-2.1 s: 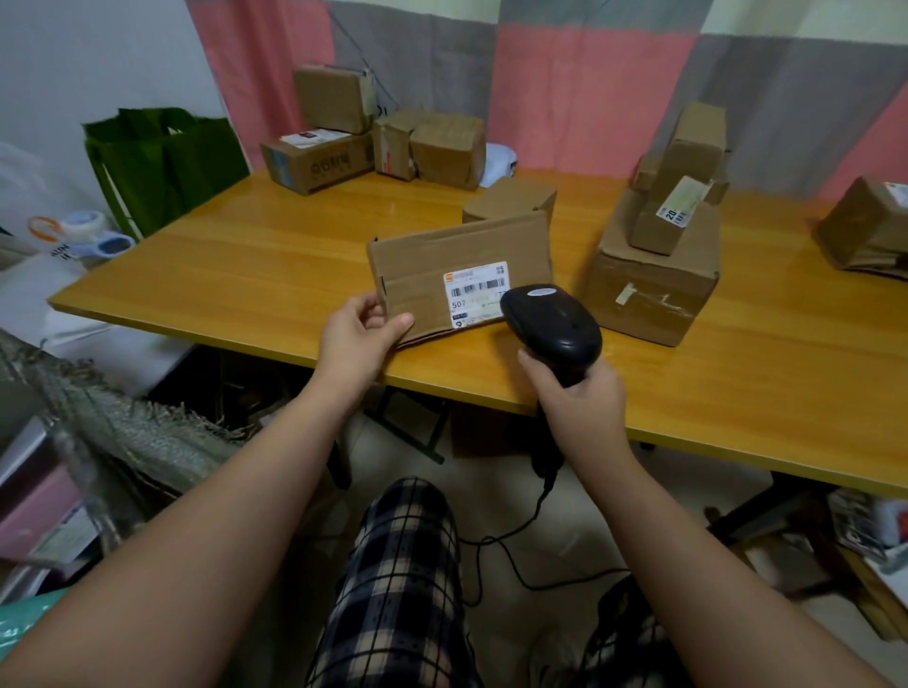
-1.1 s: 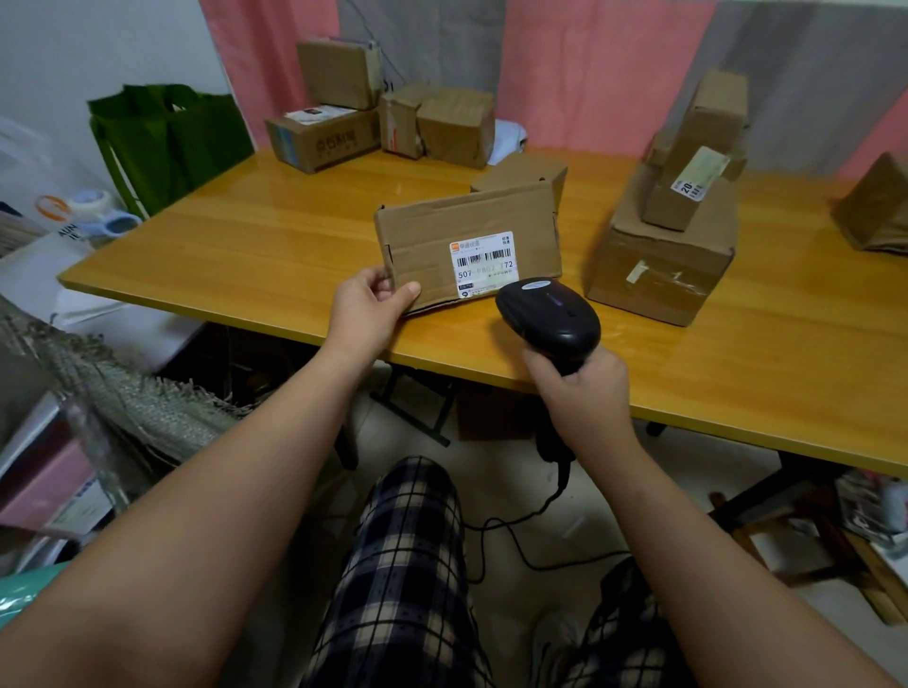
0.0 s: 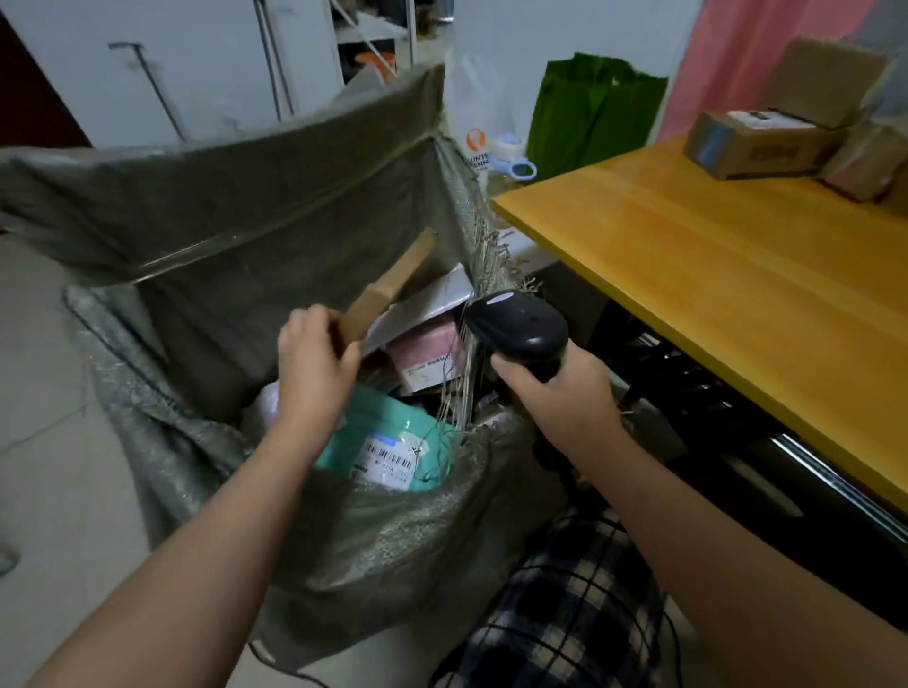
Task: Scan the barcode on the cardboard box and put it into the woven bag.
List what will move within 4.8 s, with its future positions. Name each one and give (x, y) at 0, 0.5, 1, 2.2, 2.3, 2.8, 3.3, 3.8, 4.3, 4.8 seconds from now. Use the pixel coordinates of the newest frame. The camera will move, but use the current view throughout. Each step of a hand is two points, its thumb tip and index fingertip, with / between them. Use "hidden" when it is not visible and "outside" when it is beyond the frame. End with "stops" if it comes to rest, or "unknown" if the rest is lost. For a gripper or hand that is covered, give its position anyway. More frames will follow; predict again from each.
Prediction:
black barcode scanner: (522, 338) (626, 330) outside outside outside outside outside outside outside (652, 363)
flat cardboard box with small label: (386, 287) (405, 316) stops
small box with red handwriting on label: outside outside outside outside outside outside outside outside outside (497, 319)
left hand: (354, 344)/(341, 327) (490, 322)/(475, 288) outside/(902, 298) outside outside outside outside/(901, 310) outside/(884, 323) outside/(871, 321) (467, 374)/(415, 327)
right hand: (492, 359)/(513, 358) (591, 338)/(604, 340) outside outside outside outside outside outside outside (600, 389)/(636, 356)

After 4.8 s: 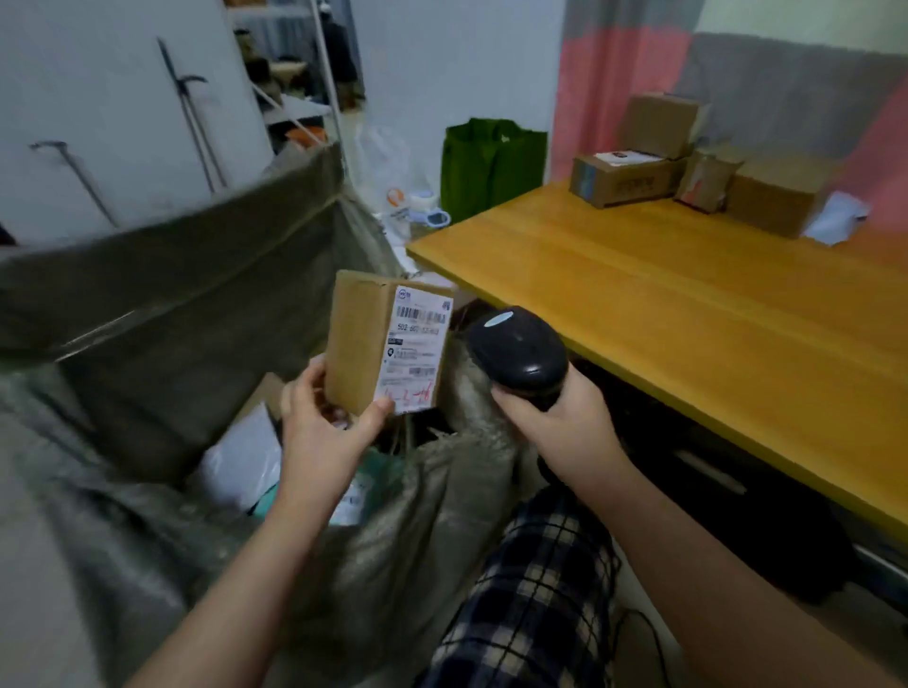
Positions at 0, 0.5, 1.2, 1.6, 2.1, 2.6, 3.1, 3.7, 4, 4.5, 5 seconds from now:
black barcode scanner: (522, 362) (472, 424) (566, 417) outside outside outside outside outside outside (855, 427) (430, 434)
small box with red handwriting on label: (389, 343) (349, 413) (379, 440) (398, 456) stops
slim box with two blue-edged stickers: outside outside outside outside outside outside (766, 327) (793, 318) (793, 317) (719, 299) (330, 408)
left hand: (384, 399)/(334, 365) (349, 473)/(304, 406) (445, 412)/(428, 375) (769, 364)/(755, 312) outside outside (716, 312)/(697, 270) (739, 303)/(738, 262) (737, 301)/(736, 261) (656, 315)/(634, 264) (297, 429)/(266, 381)
right hand: (488, 391)/(507, 357) (460, 453)/(467, 433) (537, 437)/(554, 404) outside outside outside (880, 442)/(898, 456) (874, 455)/(888, 462) (877, 460)/(892, 460) (794, 438)/(816, 432) (415, 477)/(411, 432)

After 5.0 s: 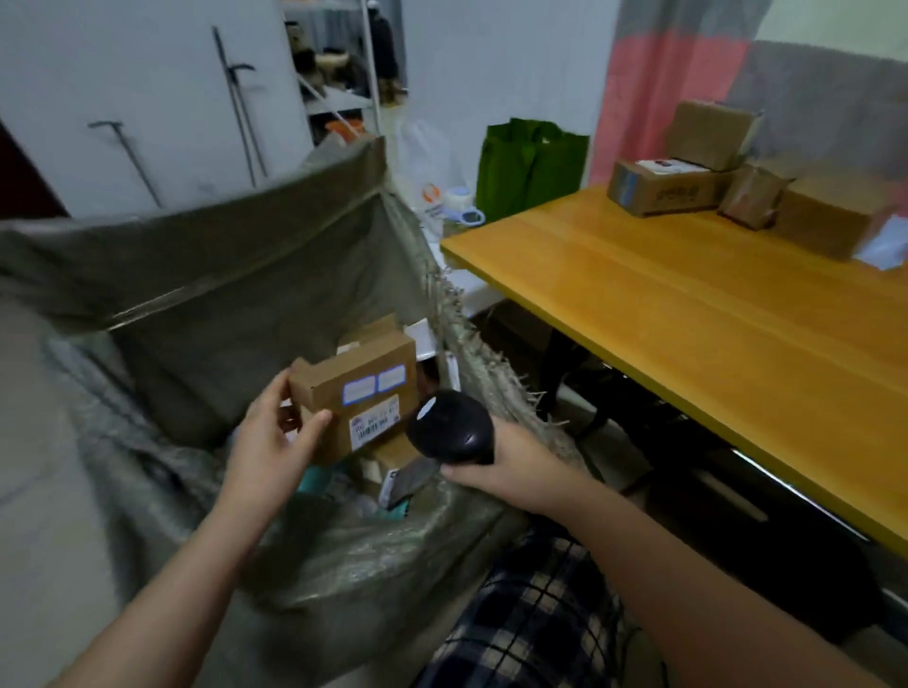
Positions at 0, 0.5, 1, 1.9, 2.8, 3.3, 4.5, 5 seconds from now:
black barcode scanner: (454, 430) (522, 508) (563, 513) (483, 461) (557, 411) outside outside outside
slim box with two blue-edged stickers: (357, 396) (363, 444) (451, 472) (361, 509) stops
large grey-green woven bag: (277, 404) (273, 448) (245, 470) (258, 478) (251, 417) stops
left hand: (326, 413)/(300, 364) (327, 431)/(300, 377) (421, 436)/(416, 444) (254, 518)/(225, 511) (425, 401)/(422, 374) outside outside outside
right hand: (438, 470)/(436, 425) (514, 569)/(504, 529) (531, 562)/(538, 511) (463, 514)/(481, 464) (526, 440)/(546, 403) outside outside outside

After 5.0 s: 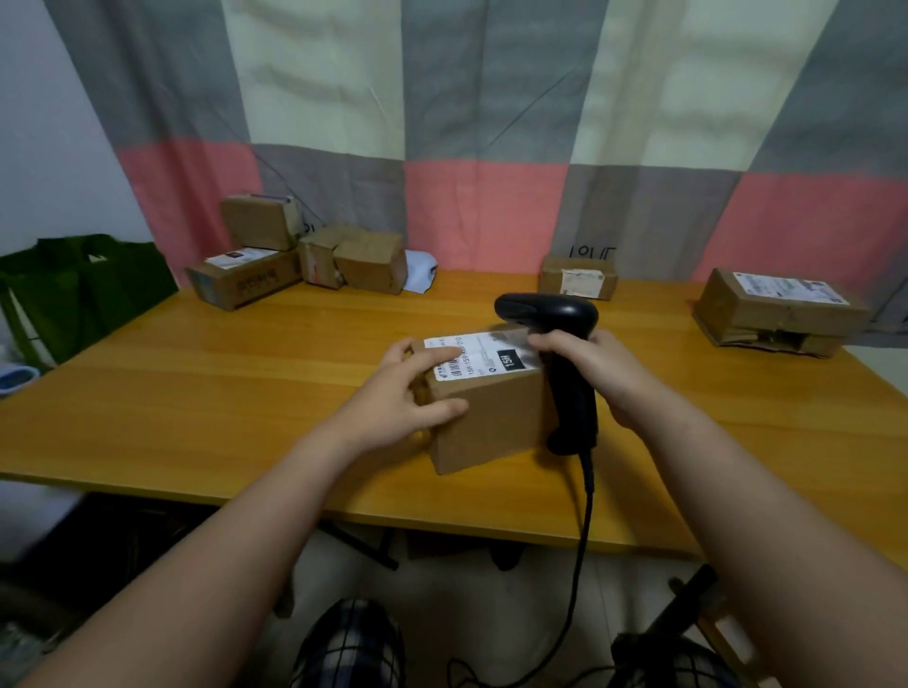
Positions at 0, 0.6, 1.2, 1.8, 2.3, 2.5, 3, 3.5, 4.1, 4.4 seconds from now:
black barcode scanner: (563, 348) (511, 395) (569, 375) (554, 381) (274, 453) (49, 572) outside outside (303, 441) (542, 393)
large cardboard box with 15H label: (487, 397) (435, 338) (468, 371) (423, 377) outside outside hidden outside outside hidden
left hand: (464, 401)/(460, 349) (422, 308)/(399, 269) (425, 277)/(445, 275) (352, 281)/(382, 297) (12, 537)/(2, 529) outside unknown
right hand: (524, 332)/(527, 327) (472, 400)/(474, 385) (528, 391)/(533, 418) (510, 391)/(523, 370) (172, 541)/(187, 461) outside outside outside (242, 469)/(249, 443) (512, 368)/(533, 396)

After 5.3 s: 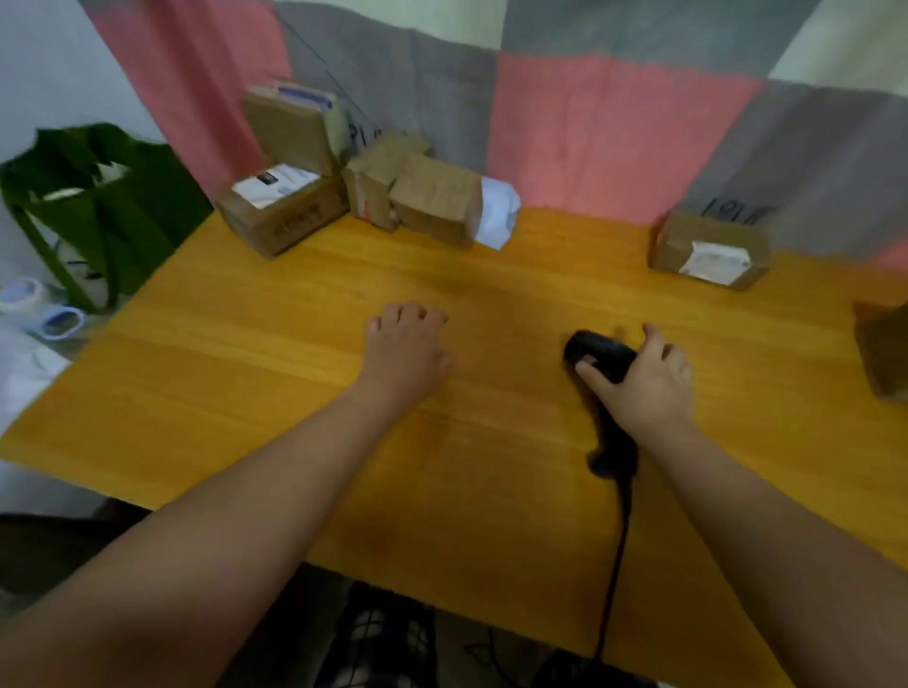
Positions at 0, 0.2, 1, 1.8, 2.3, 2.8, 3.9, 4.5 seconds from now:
black barcode scanner: (609, 390) (626, 409) stops
box with blue tape and 032 label: (282, 206) (282, 206) (282, 206) (317, 356) (329, 424) stops
small box with purple-and-white tape: (297, 128) (297, 128) (315, 128) (327, 246) (381, 252) (457, 326) stops
worn taped cardboard box: (380, 177) (380, 177) (378, 182) (402, 312) (456, 406) stops
squat cardboard box with shipping label: (437, 199) (437, 199) hidden (534, 309) (544, 387) (556, 428) stops
small flat box with white side sticker: (711, 251) (711, 251) (711, 251) (711, 251) (711, 251) (711, 251) (726, 243) (751, 397)
dented box with blue handwriting on label: (885, 352) (885, 352) (885, 352) (885, 352) (885, 352) (885, 352) (885, 352) outside
left hand: (447, 348)/(442, 310) (378, 279)/(372, 243) (306, 146)/(309, 85) (323, 279)/(293, 206) (391, 292)/(315, 219) (507, 274)/(482, 247) (741, 271)/(723, 235) (786, 373)/(767, 325)
right hand: (579, 358)/(649, 325) (540, 304)/(595, 262) (358, 197)/(373, 137) (412, 370)/(370, 287) (495, 332)/(501, 289) (573, 297)/(575, 288) (813, 334)/(847, 301) (900, 383)/outside

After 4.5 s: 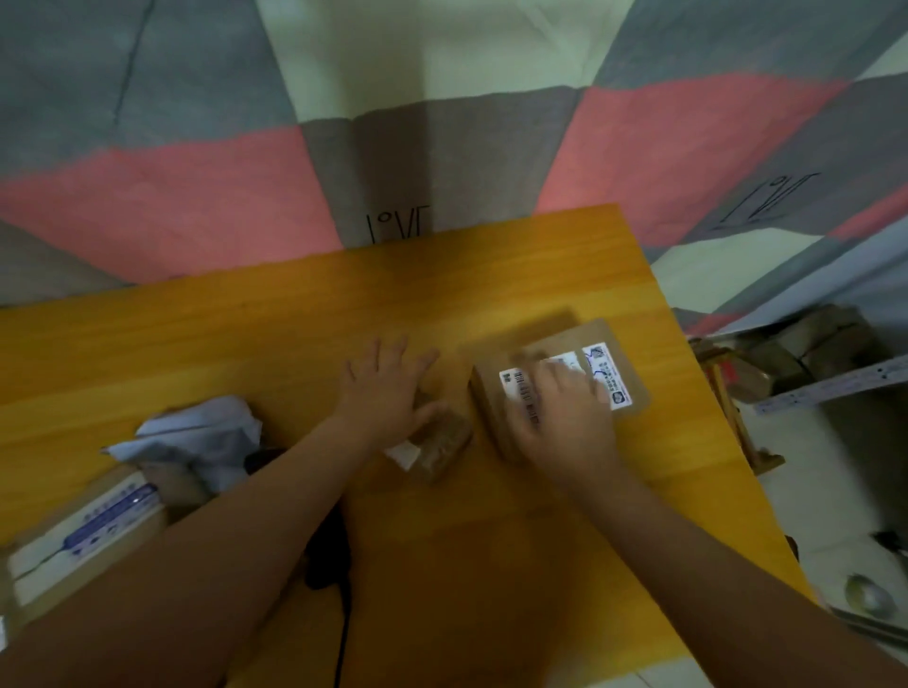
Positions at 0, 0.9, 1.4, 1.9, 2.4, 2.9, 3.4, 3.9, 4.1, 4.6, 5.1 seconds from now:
black barcode scanner: (324, 539) (324, 539) (324, 539) (307, 542) (291, 545) (316, 454) (347, 649) outside outside outside outside
small flat box with white side sticker: (426, 437) (417, 577) (417, 577) (417, 577) (417, 577) (417, 577) (417, 577) (417, 577) (417, 577) (417, 577) hidden
dented box with blue handwriting on label: (560, 386) (437, 507) (90, 551) outside outside outside outside outside outside outside outside
left hand: (446, 403)/(432, 349) (402, 527)/(369, 469) (110, 571)/outside outside outside outside outside outside outside outside outside
right hand: (509, 398)/(528, 369) (457, 477)/(527, 413) (184, 573)/(271, 473) outside outside/(276, 633) (304, 568)/(340, 506) outside outside outside outside outside

